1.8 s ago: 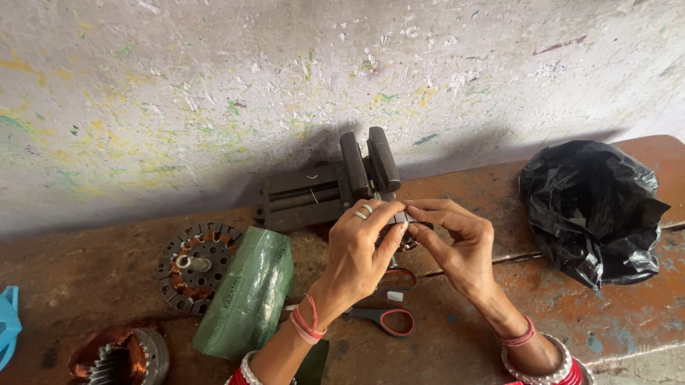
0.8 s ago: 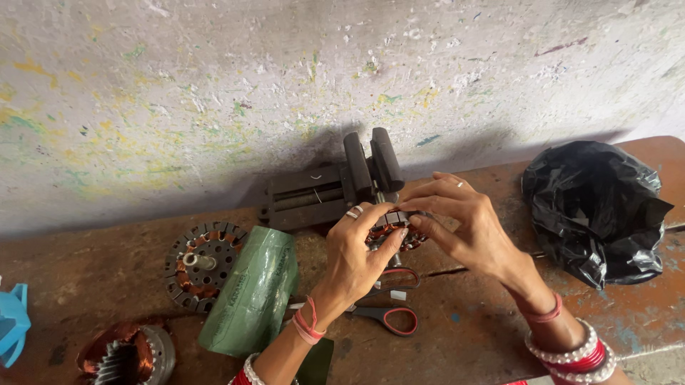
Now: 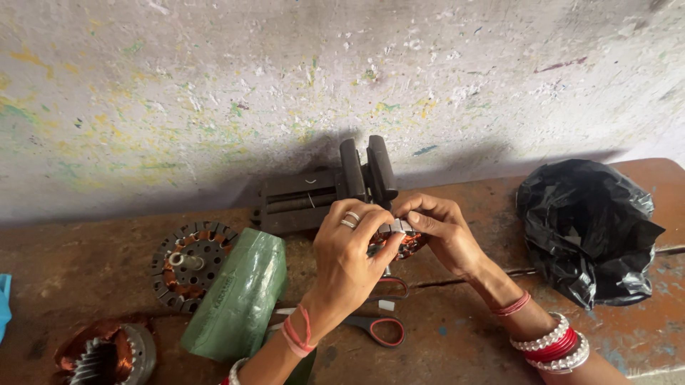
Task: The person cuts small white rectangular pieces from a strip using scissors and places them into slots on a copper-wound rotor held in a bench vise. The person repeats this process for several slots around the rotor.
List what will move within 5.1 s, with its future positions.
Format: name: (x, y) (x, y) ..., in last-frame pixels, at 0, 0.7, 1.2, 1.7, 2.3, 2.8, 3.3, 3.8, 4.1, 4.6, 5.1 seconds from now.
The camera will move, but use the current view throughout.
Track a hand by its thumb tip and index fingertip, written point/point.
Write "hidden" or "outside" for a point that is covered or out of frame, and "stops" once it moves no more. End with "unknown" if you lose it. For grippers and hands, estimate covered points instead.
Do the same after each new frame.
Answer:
right hand: (411, 214)/(401, 214) (410, 216)/(402, 213) (411, 221)/(401, 221) (411, 219)/(400, 219) (409, 217)/(401, 217) (406, 217)/(402, 216) (411, 221)/(404, 219) (411, 220)/(400, 218) (439, 233)/(428, 231) (411, 234)/(411, 217) (411, 237)/(415, 232)

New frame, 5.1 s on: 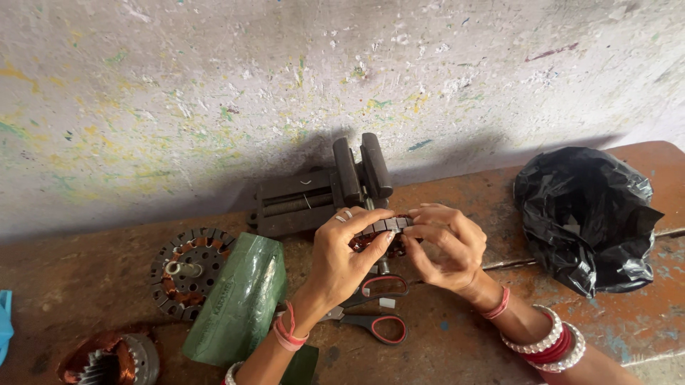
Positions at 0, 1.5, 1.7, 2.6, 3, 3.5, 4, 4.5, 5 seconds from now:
right hand: (408, 234)/(412, 229) (412, 235)/(413, 226) (416, 236)/(409, 211) (403, 233)/(396, 216) stops

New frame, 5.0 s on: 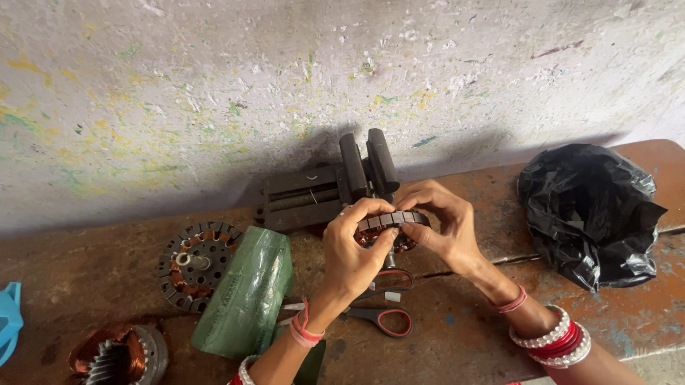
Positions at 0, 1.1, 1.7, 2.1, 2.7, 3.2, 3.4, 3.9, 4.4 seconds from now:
small white insulation piece: (393, 296) (393, 296) (393, 296) (393, 296) (393, 296) (393, 296) (393, 296) (393, 296) (390, 276)
left hand: (392, 231)/(389, 212) (386, 228)/(385, 206) (360, 219)/(373, 216) (341, 225)/(360, 223) (345, 224)/(366, 219) (345, 222)/(365, 218) (347, 222)/(368, 221) (340, 213)/(353, 215) (345, 216)/(353, 220)
right hand: (407, 230)/(405, 211) (422, 209)/(404, 200) (426, 247)/(412, 217) (427, 239)/(414, 214) (423, 243)/(411, 221) (404, 263)/(392, 226) (413, 242)/(399, 222) (413, 267)/(420, 276) (413, 307)/(374, 296)

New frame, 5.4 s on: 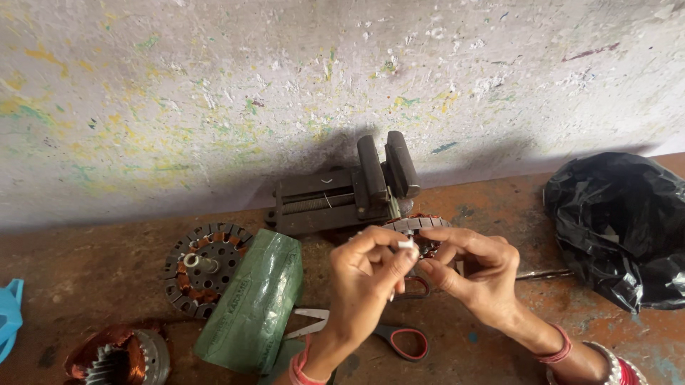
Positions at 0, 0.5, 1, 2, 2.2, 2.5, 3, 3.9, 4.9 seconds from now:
red and black scissors: (377, 326) (377, 326) (367, 318) (375, 308) (376, 308) (373, 289) (382, 271) (380, 277) (383, 277)
small white insulation piece: (406, 245) (349, 211) (334, 200) (284, 189) (215, 198) (254, 186) (334, 206) (352, 224) (352, 225)
curled green plastic sheet: (252, 303) (252, 303) (252, 303) (242, 317) (257, 283) (279, 283) (252, 281) stops
left hand: (413, 251)/(413, 247) (347, 214)/(351, 206) (331, 209)/(335, 199) (284, 205)/(279, 195) (220, 212)/(212, 206) (246, 200)/(249, 194) (323, 212)/(329, 216) (345, 227)/(345, 237) (343, 227)/(344, 237)
right hand: (429, 264)/(429, 235) (402, 314)/(399, 296) (422, 311)/(392, 284) (416, 334)/(425, 332) (405, 347)/(417, 336) (418, 344)/(383, 326) (396, 336)/(388, 309) (385, 337)/(387, 321) (405, 335)/(398, 326)

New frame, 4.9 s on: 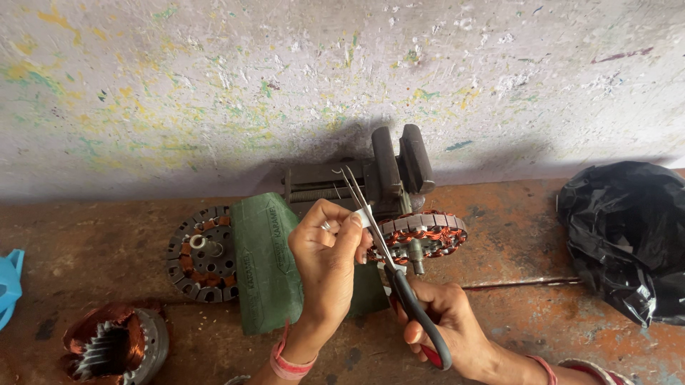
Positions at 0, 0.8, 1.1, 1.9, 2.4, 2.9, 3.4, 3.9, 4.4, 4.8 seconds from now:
red and black scissors: (394, 272) (368, 315) (423, 327) stops
small white insulation piece: (363, 217) (347, 202) (434, 262) (426, 261) (423, 263) (432, 266) (428, 258) (419, 267) (431, 270) (427, 262)
left hand: (358, 217)/(358, 228) (342, 207)/(344, 203) (422, 263)/(428, 260) (423, 263)/(429, 264) (415, 271)/(425, 270) (430, 272)/(430, 258) (441, 274)/(429, 263) (425, 275)/(418, 267) (425, 273)/(423, 271) (415, 264)/(424, 269)
right hand: (414, 332)/(405, 323) (394, 309)/(395, 294) (425, 295)/(452, 269) (425, 273)/(433, 247) (422, 274)/(426, 252) (432, 273)/(435, 262) (432, 275)/(436, 257) (426, 281)/(431, 264) (432, 285)/(440, 261) (432, 272)/(440, 248)

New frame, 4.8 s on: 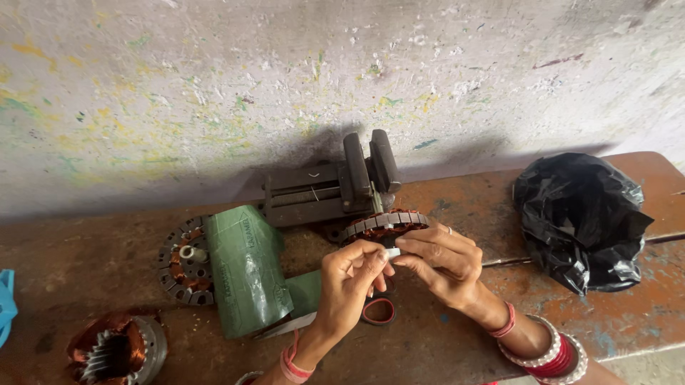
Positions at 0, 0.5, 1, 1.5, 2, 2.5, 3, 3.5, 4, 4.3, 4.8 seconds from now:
small white insulation piece: (392, 253) (441, 208) (428, 198) (425, 198) (429, 236) (411, 241) (405, 241) (401, 241) (405, 225) stops
left hand: (382, 256)/(390, 260) (371, 236)/(363, 220) (364, 230)/(366, 214) (354, 235)/(356, 220) (392, 259)/(387, 235) (392, 256)/(388, 226) (381, 253)/(390, 227) (375, 247)/(390, 224) stops
right hand: (396, 262)/(401, 242) (447, 210)/(443, 211) (440, 204)/(429, 207) (433, 204)/(423, 207) (434, 239)/(434, 232) (414, 241)/(420, 236) (409, 246)/(416, 241) (411, 245)/(413, 241) (412, 231)/(415, 225) stops

